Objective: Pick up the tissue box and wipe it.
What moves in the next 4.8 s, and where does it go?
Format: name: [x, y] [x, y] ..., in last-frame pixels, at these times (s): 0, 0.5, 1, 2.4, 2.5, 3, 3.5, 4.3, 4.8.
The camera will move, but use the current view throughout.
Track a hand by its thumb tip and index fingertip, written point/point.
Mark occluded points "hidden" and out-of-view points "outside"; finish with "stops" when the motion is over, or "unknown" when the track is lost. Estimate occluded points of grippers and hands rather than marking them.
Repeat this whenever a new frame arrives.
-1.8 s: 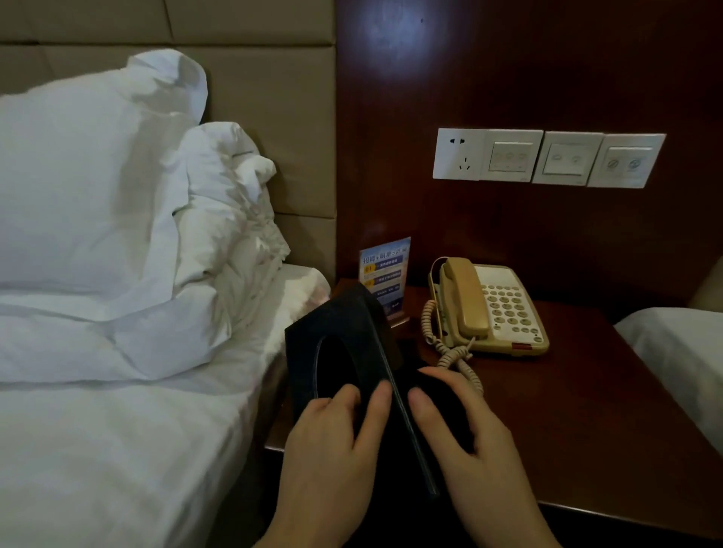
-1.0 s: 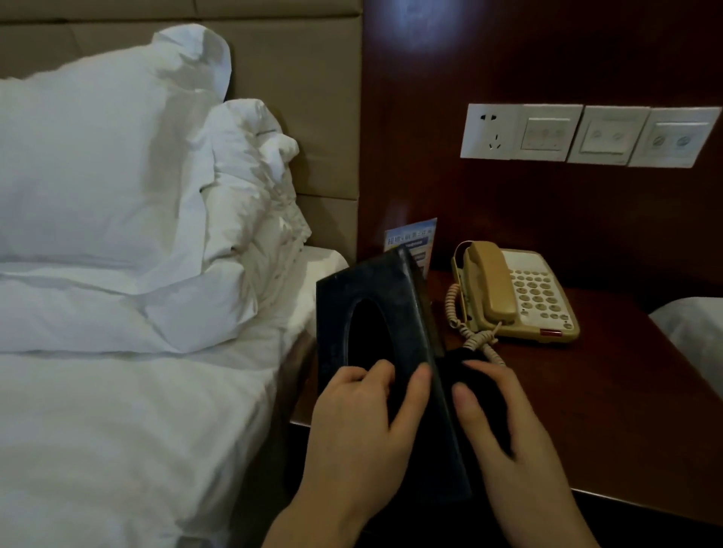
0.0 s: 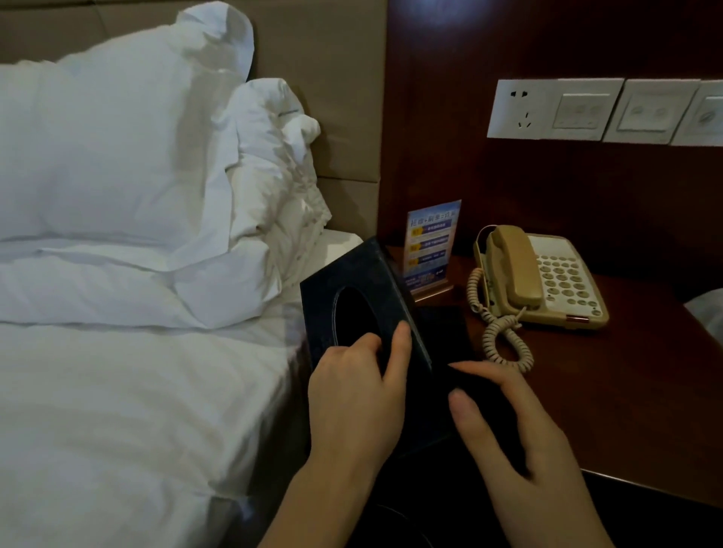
dark leather tissue box: [368, 353] [361, 345] [403, 368] [383, 375] [384, 371] [381, 365] [378, 358] [384, 360] [385, 351]
black cloth: [490, 412] [497, 413] [565, 335] [534, 355] [535, 364] [531, 369] [533, 381] [531, 383] [536, 376]
left hand: [413, 328]/[392, 380] [395, 314]/[382, 370] [522, 406]/[468, 385] [504, 374]/[452, 381] [503, 369]/[451, 381] [493, 355]/[446, 367] [489, 345]/[446, 363] [495, 352]/[453, 363] [491, 382]/[445, 385]
right hand: [457, 400]/[446, 365] [468, 394]/[465, 367] [555, 317]/[552, 300] [524, 335]/[523, 316] [525, 349]/[521, 327] [523, 361]/[511, 336] [523, 371]/[512, 342] [520, 361]/[509, 344] [516, 360]/[511, 339]

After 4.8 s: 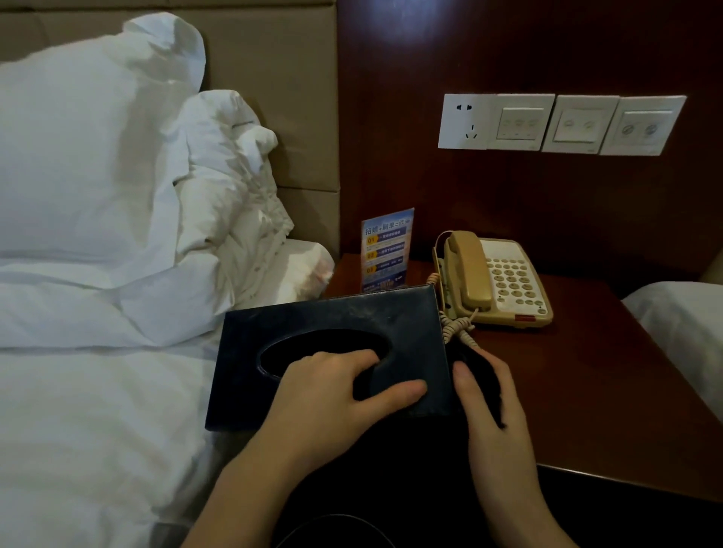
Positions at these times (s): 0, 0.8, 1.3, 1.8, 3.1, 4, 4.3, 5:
dark leather tissue box: [332, 359] [328, 381] [357, 437] [360, 440] [330, 425] [357, 430] [315, 418] [301, 412]
black cloth: [476, 375] [495, 369] [492, 348] [460, 361] [420, 390] [462, 352] [411, 417] [393, 437]
left hand: [430, 384]/[394, 390] [437, 369]/[374, 403] [436, 368]/[427, 404] [423, 361]/[421, 371] [372, 336]/[389, 346] [406, 352]/[419, 335] [343, 329]/[362, 328] [338, 323]/[350, 328]
right hand: [456, 361]/[453, 341] [484, 349]/[472, 332] [487, 336]/[485, 320] [446, 356]/[450, 322] [395, 390]/[417, 336] [441, 334]/[440, 305] [390, 400]/[391, 361] [358, 437]/[378, 375]

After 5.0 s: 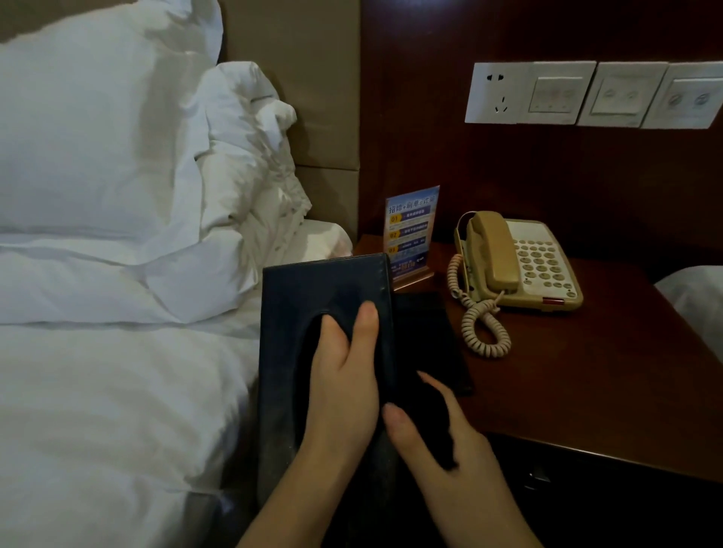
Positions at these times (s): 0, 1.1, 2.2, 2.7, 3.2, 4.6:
dark leather tissue box: [331, 390] [383, 367] [405, 348] [371, 326] [361, 332] [381, 331]
black cloth: [427, 416] [470, 365] [492, 344] [485, 382] [484, 403] [524, 360]
left hand: [368, 301]/[379, 307] [435, 329]/[432, 312] [428, 337]/[416, 393] [396, 320]/[381, 382] [391, 322]/[370, 382] [427, 326]/[401, 373]
right hand: [395, 415]/[407, 354] [426, 356]/[421, 350] [468, 337]/[467, 304] [447, 387]/[442, 338] [441, 413]/[439, 357] [504, 342]/[479, 331]

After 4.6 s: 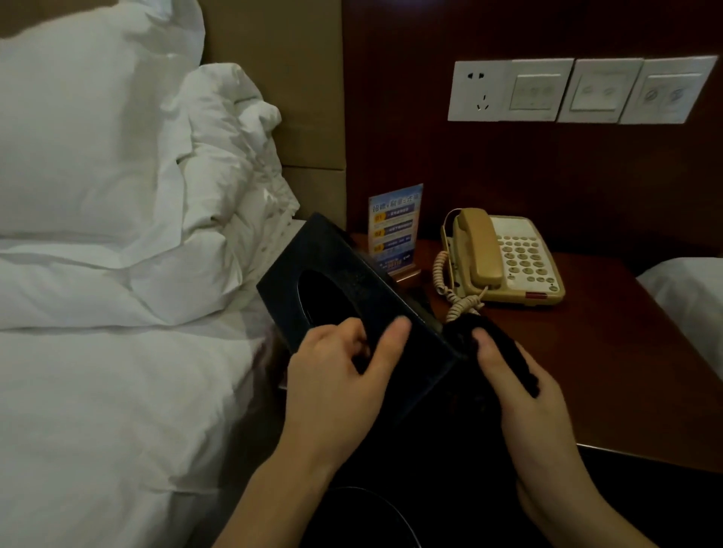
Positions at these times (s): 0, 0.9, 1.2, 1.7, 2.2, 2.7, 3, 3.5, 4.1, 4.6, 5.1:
dark leather tissue box: [359, 328] [348, 353] [348, 346] [345, 342] [352, 350] [354, 351] [354, 349] [350, 341] [345, 361] [343, 367] [343, 372]
black cloth: [497, 353] [501, 344] [488, 376] [483, 372] [512, 331] [505, 331] [502, 334] [501, 336] [500, 337] [479, 342] [479, 336]
left hand: [403, 321]/[380, 369] [448, 353]/[425, 362] [421, 334]/[426, 350] [419, 326]/[426, 347] [437, 335]/[429, 355] [440, 329]/[414, 369] [436, 330]/[413, 366] [432, 324]/[418, 344] [449, 349]/[392, 408] [438, 330]/[379, 400] [439, 340]/[391, 409]
right hand: [477, 336]/[455, 325] [477, 328]/[487, 300] [450, 361]/[476, 328] [445, 363]/[469, 331] [484, 315]/[485, 292] [485, 330]/[477, 291] [482, 326]/[472, 297] [479, 315]/[459, 301] [477, 324]/[464, 297] [471, 341]/[468, 301] [465, 326]/[463, 291]

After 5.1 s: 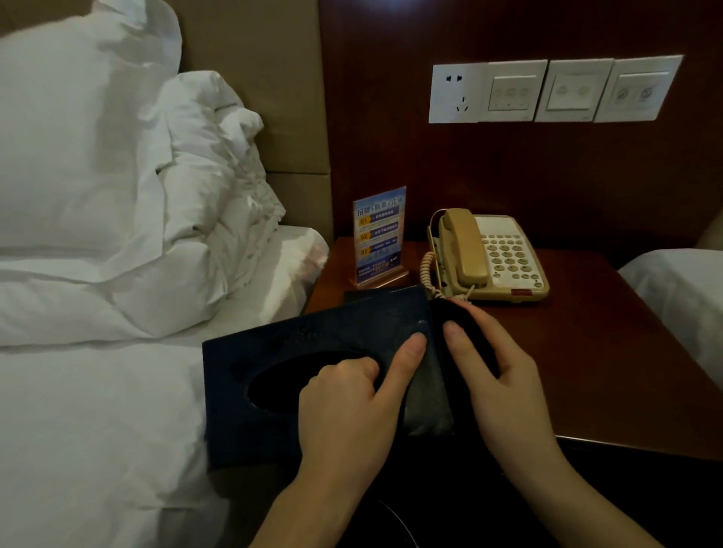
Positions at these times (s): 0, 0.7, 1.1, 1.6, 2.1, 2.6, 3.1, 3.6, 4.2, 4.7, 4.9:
dark leather tissue box: [330, 379] [324, 375] [323, 374] [326, 374] [324, 372] [324, 374] [372, 413] [382, 429] [369, 428] [347, 421] [365, 426]
black cloth: [464, 336] [483, 401] [457, 335] [474, 369] [473, 393] [478, 388] [515, 327] [477, 331] [459, 338] [437, 377] [454, 353]
left hand: [424, 342]/[379, 413] [410, 328]/[367, 404] [405, 324]/[359, 406] [410, 325]/[361, 409] [409, 324]/[365, 404] [413, 323]/[372, 403] [476, 373]/[426, 407] [439, 348]/[444, 357] [412, 341]/[422, 331] [383, 330]/[399, 333] [401, 338]/[415, 331]
right hand: [450, 327]/[447, 292] [456, 398]/[445, 350] [445, 321]/[437, 293] [454, 352]/[445, 320] [468, 391]/[459, 346] [473, 386]/[465, 345] [519, 310]/[506, 294] [470, 325]/[467, 289] [445, 324]/[440, 296] [425, 362]/[415, 322] [437, 342]/[430, 304]

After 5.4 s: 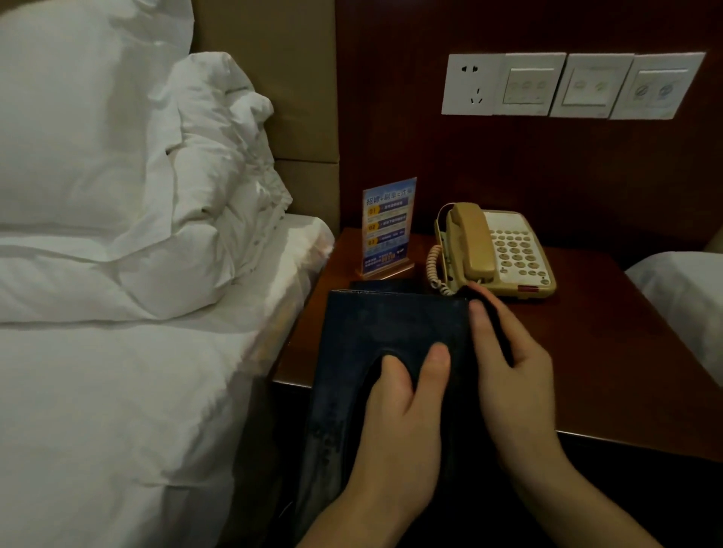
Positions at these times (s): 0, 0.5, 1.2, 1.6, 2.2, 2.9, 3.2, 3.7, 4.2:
dark leather tissue box: [386, 418] [373, 417] [359, 412] [351, 412] [374, 407] [367, 358] [371, 361] [394, 369] [375, 351]
black cloth: [488, 320] [465, 334] [453, 347] [443, 369] [447, 361] [450, 335] [452, 348] [477, 335] [453, 372]
left hand: [437, 342]/[449, 334] [425, 332]/[438, 340] [400, 323]/[418, 325] [397, 317]/[410, 329] [407, 323]/[407, 309] [387, 316]/[408, 322] [391, 319]/[413, 302] [409, 329]/[432, 307] [372, 309]/[395, 296]
right hand: [474, 306]/[469, 278] [451, 314]/[447, 286] [435, 331]/[432, 299] [426, 354]/[420, 315] [423, 349]/[427, 321] [420, 344]/[424, 306] [421, 339]/[420, 299] [446, 327]/[443, 289] [415, 368]/[403, 333]

